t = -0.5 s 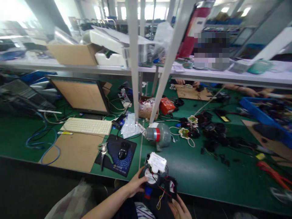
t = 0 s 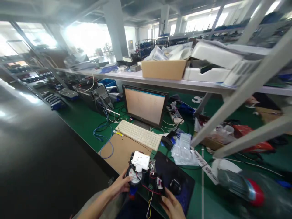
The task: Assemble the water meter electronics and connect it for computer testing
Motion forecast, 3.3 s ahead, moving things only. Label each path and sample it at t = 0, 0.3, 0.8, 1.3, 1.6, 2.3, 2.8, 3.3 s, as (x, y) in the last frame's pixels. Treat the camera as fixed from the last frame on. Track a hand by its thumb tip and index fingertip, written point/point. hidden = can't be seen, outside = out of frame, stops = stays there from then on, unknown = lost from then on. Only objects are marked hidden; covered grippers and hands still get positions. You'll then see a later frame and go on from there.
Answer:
blue water meter: (134, 178) (118, 157) (116, 158) (117, 155) stops
white electronics module with wired black battery holder: (144, 165) (125, 149) (124, 149) (124, 149) (124, 149) (124, 149) (124, 145) (123, 145)
blue cable with probe: (103, 139) (103, 139) (103, 139) (102, 139) (97, 150) (107, 143) (123, 135) (123, 136)
left hand: (133, 177)/(131, 167) (115, 153)/(116, 154) (107, 153)/(114, 152) (96, 141)/(99, 140) (87, 151)/(94, 149) (102, 144)/(106, 135) (118, 137)/(123, 129) (119, 139)/(122, 131)
right hand: (164, 194)/(163, 188) (134, 165)/(136, 166) (135, 170)/(146, 165) (120, 169)/(127, 163) (91, 158)/(94, 152) (103, 151)/(106, 146) (119, 150)/(128, 140) (119, 150)/(127, 141)

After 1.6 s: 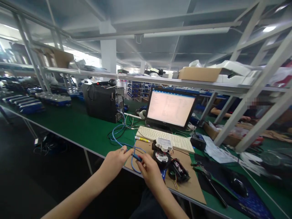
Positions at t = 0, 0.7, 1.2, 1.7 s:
white electronics module with wired black battery holder: (168, 151) (168, 151) (165, 146) (165, 146)
blue cable with probe: (134, 155) (149, 140) (161, 134) (162, 134)
left hand: (124, 155)/(132, 151) (151, 140)/(145, 132) (163, 134)/(161, 127) (164, 135)/(162, 128)
right hand: (138, 162)/(136, 155) (156, 147)/(153, 142) (165, 151)/(170, 139) (164, 151)/(169, 139)

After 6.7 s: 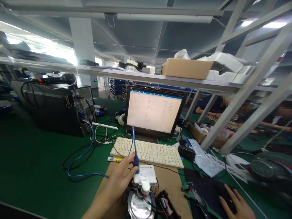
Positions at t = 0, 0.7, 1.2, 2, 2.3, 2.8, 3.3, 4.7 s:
blue water meter: (141, 205) (141, 213) (145, 211) (124, 193) (121, 191) (124, 198) (118, 196) (114, 202)
white electronics module with wired black battery holder: (147, 178) (147, 178) (149, 173) (167, 196) stops
blue cable with probe: (136, 162) (70, 188) stops
green-handled pliers: (197, 197) (197, 197) (197, 197) (197, 197) (201, 201) (206, 199) (209, 200) outside
black computer mouse: (229, 201) (240, 213) stops
left hand: (134, 168)/(135, 154) (88, 187)/(78, 177) (132, 210)/(130, 196) (125, 193)/(119, 175) (126, 199)/(115, 170) (128, 210)/(117, 172) (123, 210)/(110, 174) outside/(88, 217)
right hand: (224, 198)/(227, 186) (152, 216)/(151, 194) (151, 196)/(150, 188) (184, 200)/(181, 192) (214, 218)/(213, 216) outside/(217, 216) outside/(212, 214) (176, 188)/(186, 171)

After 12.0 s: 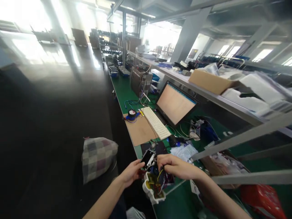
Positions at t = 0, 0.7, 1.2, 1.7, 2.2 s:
blue water meter: (131, 115) (131, 115) (131, 115) (133, 115) (135, 121)
white-cased circuit board module with wired black battery holder: (154, 179) (145, 122) (144, 117) (141, 123) (142, 124)
left hand: (148, 166)/(148, 165) (142, 116)/(143, 113) (141, 108)/(143, 107) (133, 119)/(136, 112) (134, 126)/(138, 119)
right hand: (168, 173)/(166, 178) (147, 130)/(144, 130) (145, 111)/(144, 111) (141, 111)/(142, 114) (142, 117)/(144, 121)

